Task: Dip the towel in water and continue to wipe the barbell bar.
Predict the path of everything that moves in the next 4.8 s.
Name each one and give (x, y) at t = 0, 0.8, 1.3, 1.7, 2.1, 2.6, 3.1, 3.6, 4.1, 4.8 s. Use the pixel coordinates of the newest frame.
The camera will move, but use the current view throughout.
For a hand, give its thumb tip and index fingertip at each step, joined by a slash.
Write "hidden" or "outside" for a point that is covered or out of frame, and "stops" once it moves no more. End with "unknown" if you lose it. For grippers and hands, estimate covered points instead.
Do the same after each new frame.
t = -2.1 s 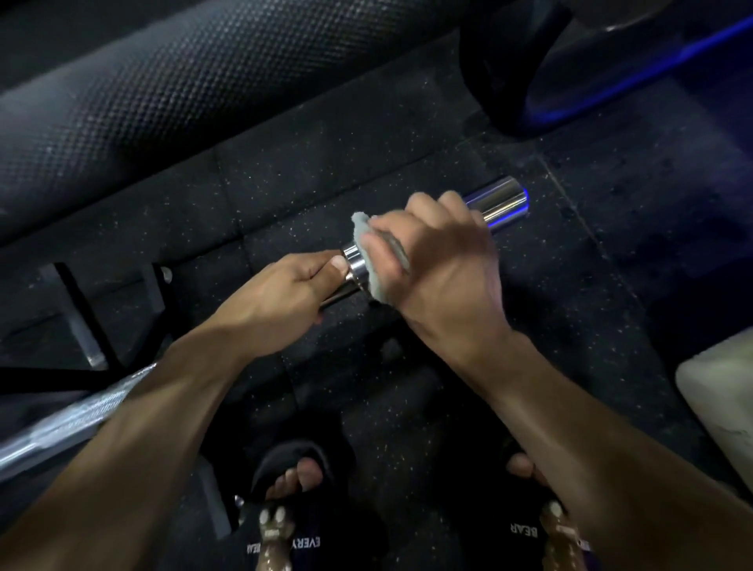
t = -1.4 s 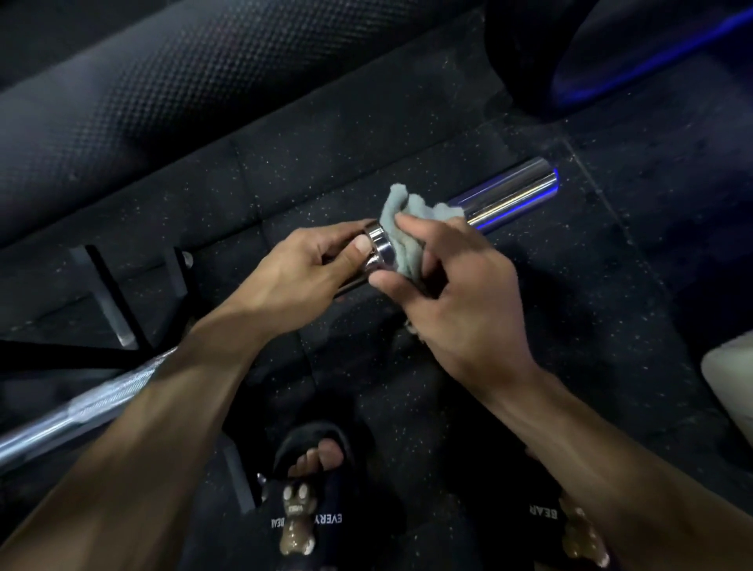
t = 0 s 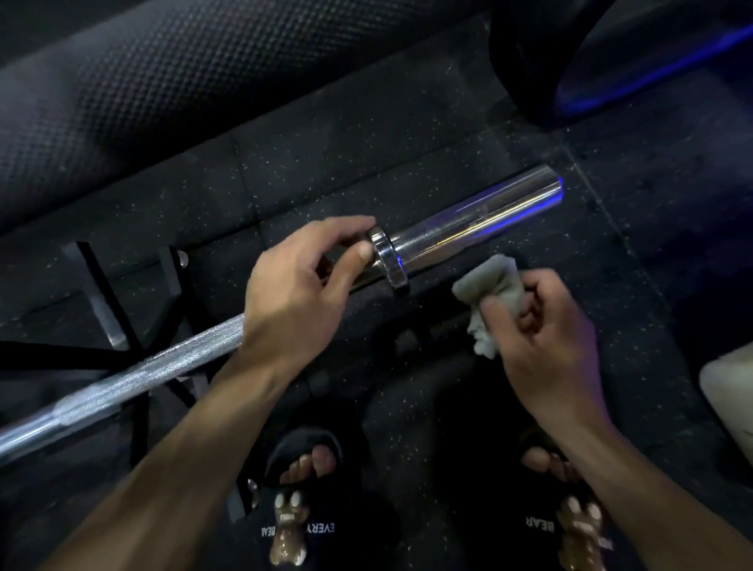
small pale green towel: (489, 294) (439, 299) (546, 145) (492, 155) (510, 154) (411, 233) (468, 231) (569, 152) (566, 157) (423, 246)
left hand: (362, 240)/(369, 215) (372, 217)/(380, 263) (394, 234)/(397, 249) (394, 235)/(389, 252) (375, 221)/(379, 241) (387, 219)/(391, 243) (370, 204)/(376, 297) (374, 206)/(366, 275) (391, 216)/(411, 237) (377, 201)/(390, 223)
right hand: (484, 300)/(497, 299) (416, 299)/(442, 280) (551, 106)/(559, 138) (498, 126)/(513, 134) (522, 152)/(497, 133) (433, 266)/(410, 230) (474, 252)/(450, 200) (575, 156)/(553, 127) (590, 154)/(579, 118) (424, 274)/(409, 227)

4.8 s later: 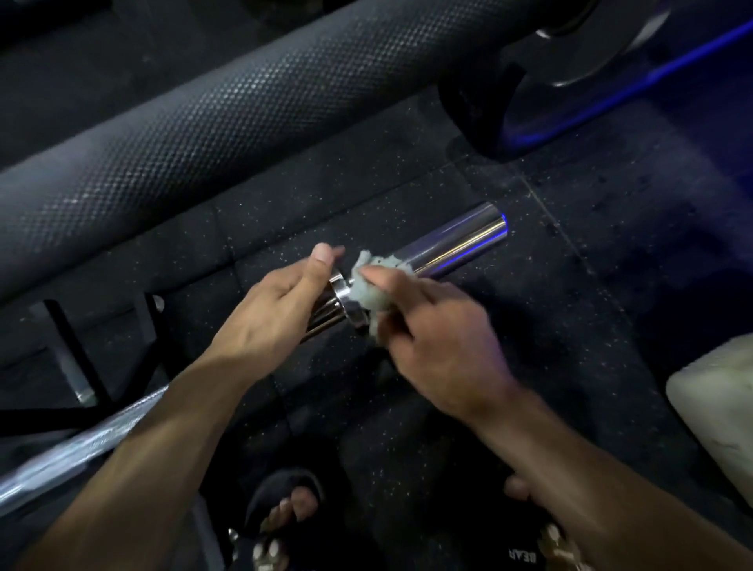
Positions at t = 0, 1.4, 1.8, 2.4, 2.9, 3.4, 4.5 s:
small pale green towel: (379, 286) (396, 337) (384, 328) (371, 338) (399, 290) (340, 314) (495, 221)
left hand: (330, 248)/(351, 263) (320, 250)/(335, 280) (341, 251)/(343, 314) (340, 251)/(358, 316) (341, 248)/(350, 317) (345, 254)/(350, 306) (332, 245)/(349, 319)
right hand: (382, 313)/(364, 269) (387, 359)/(385, 347) (389, 315)/(380, 304) (381, 314)/(373, 307) (397, 288)/(397, 266) (344, 343)/(337, 316) (496, 219)/(489, 195)

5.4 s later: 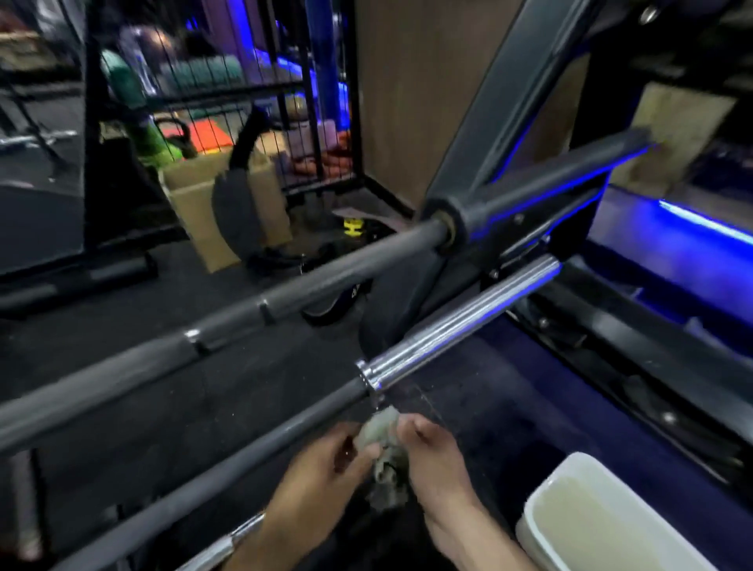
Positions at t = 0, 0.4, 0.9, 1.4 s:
small pale green towel: (384, 453) (450, 506) outside outside
left hand: (379, 447)/(378, 448) (445, 471)/(434, 474) outside outside
right hand: (397, 420)/(381, 445) (453, 473)/(435, 469) outside outside

